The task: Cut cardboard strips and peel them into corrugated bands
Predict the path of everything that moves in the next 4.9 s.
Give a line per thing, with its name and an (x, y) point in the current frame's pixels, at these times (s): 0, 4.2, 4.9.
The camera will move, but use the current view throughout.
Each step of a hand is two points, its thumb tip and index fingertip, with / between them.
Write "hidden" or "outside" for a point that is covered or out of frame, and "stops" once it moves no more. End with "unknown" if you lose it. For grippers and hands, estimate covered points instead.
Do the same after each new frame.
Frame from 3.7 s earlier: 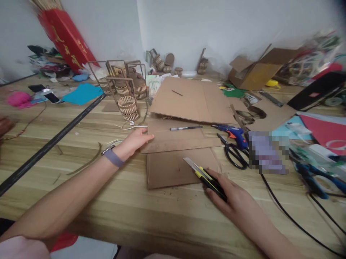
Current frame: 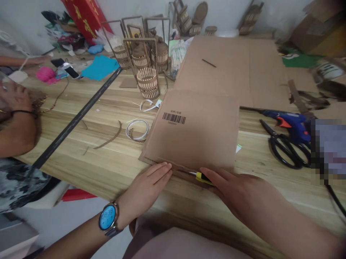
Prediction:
yellow and black utility knife: (204, 178) (291, 207) (282, 174)
narrow cardboard strip: hidden (173, 184) (151, 127)
left hand: (162, 179)/(173, 173) (179, 184)/(183, 183) (155, 135)/(148, 137)
right hand: (219, 184)/(201, 174) (293, 209)/(267, 188) (268, 160)/(253, 148)

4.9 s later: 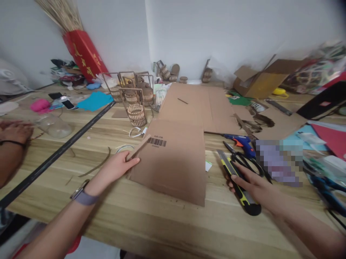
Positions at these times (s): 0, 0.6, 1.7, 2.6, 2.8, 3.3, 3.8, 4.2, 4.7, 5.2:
yellow and black utility knife: (240, 184) (231, 178) stops
cardboard sheet with barcode: (173, 160) (173, 150) (204, 126) stops
narrow cardboard strip: (138, 150) (141, 134) (179, 180) (188, 157) (177, 149) (175, 151) (176, 147) (170, 150) (173, 147) (182, 148)
left hand: (140, 158)/(134, 160) (154, 142)/(145, 146) (175, 141)/(186, 149) (197, 188)/(192, 192) (190, 176)/(185, 179) (190, 174)/(184, 178) (191, 176)/(195, 179) (190, 174)/(189, 178) (190, 176)/(186, 183) (194, 182)/(188, 191)
right hand: (227, 173)/(221, 165) (196, 191)/(188, 170) (177, 193)/(180, 198) (190, 177)/(189, 177) (191, 183)/(189, 188) (191, 185)/(187, 187) (189, 179)/(192, 192) (191, 184)/(189, 186) (189, 187)/(185, 193) (188, 192)/(192, 198)

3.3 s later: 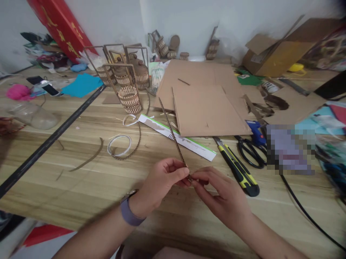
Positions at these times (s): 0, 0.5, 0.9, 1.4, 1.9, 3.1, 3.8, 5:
narrow cardboard strip: (176, 141) (177, 137) (169, 140) (173, 137) (184, 138) (190, 142) (191, 150) (194, 144)
left hand: (193, 169)/(186, 171) (196, 173)/(199, 173) (194, 170)/(192, 172) (193, 170)/(189, 176) (198, 177)/(191, 186) (200, 178)/(194, 186) (202, 187)/(193, 185) (190, 188)/(189, 159)
right hand: (195, 180)/(190, 181) (193, 174)/(196, 187) (194, 178)/(192, 180) (192, 181)/(187, 187) (192, 187)/(195, 193) (197, 185)/(195, 194) (196, 186)/(198, 193) (197, 181)/(195, 189)

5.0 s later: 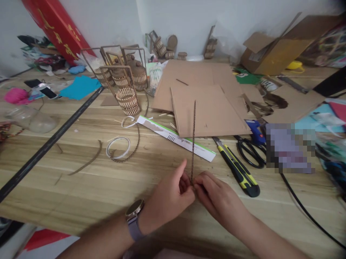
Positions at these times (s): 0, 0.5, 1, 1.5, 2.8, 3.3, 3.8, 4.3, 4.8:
narrow cardboard strip: (194, 145) (199, 147) (204, 153) (202, 154) (193, 156) (188, 154) (194, 157) (194, 156) (190, 156)
left hand: (190, 189)/(188, 160) (187, 189)/(196, 160) (186, 185)/(190, 190) (184, 188)/(190, 191) (191, 191)/(189, 197) (190, 186)/(190, 192) (189, 191)/(187, 195) (196, 185)/(191, 189) (189, 187)/(188, 194)
right hand: (197, 183)/(195, 190) (198, 183)/(197, 192) (198, 182)/(196, 190) (203, 184)/(198, 191) (209, 186)/(209, 193) (207, 190)/(205, 196) (213, 185)/(209, 191) (207, 187)/(207, 190) (204, 187)/(202, 191)

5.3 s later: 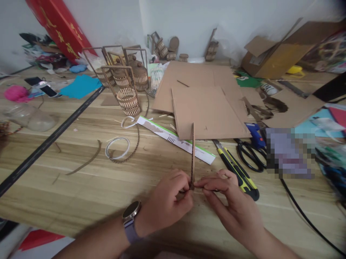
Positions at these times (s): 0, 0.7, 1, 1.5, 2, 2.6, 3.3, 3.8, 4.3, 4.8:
narrow cardboard strip: (193, 160) (193, 161) (189, 161) (191, 164) (196, 163) (198, 158) (192, 165) (188, 168) (188, 166) (188, 165)
left hand: (186, 192)/(185, 197) (190, 190)/(188, 196) (189, 191)/(187, 198) (187, 194)/(184, 199) (189, 196)/(183, 201) (191, 188)/(193, 194) (194, 189)/(195, 197) (197, 195)/(198, 200) (191, 199)/(193, 205) (201, 194)/(194, 193)
right hand: (207, 187)/(205, 192) (199, 193)/(203, 195) (200, 190)/(201, 196) (205, 189)/(206, 196) (208, 186)/(209, 192) (200, 195)/(202, 192) (200, 192)/(198, 187) (202, 190)/(200, 192) (203, 190)/(202, 193) (203, 191)/(199, 193)

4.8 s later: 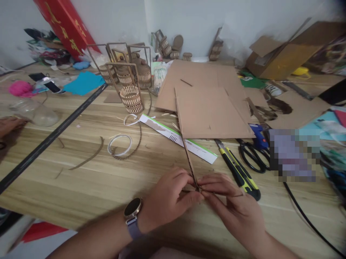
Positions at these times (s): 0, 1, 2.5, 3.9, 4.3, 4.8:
narrow cardboard strip: (190, 164) (194, 171) stops
left hand: (203, 193)/(195, 191) (194, 191)/(196, 199) (192, 186)/(195, 195) (192, 189)/(191, 200) (192, 190)/(191, 200) (197, 189)/(193, 196)

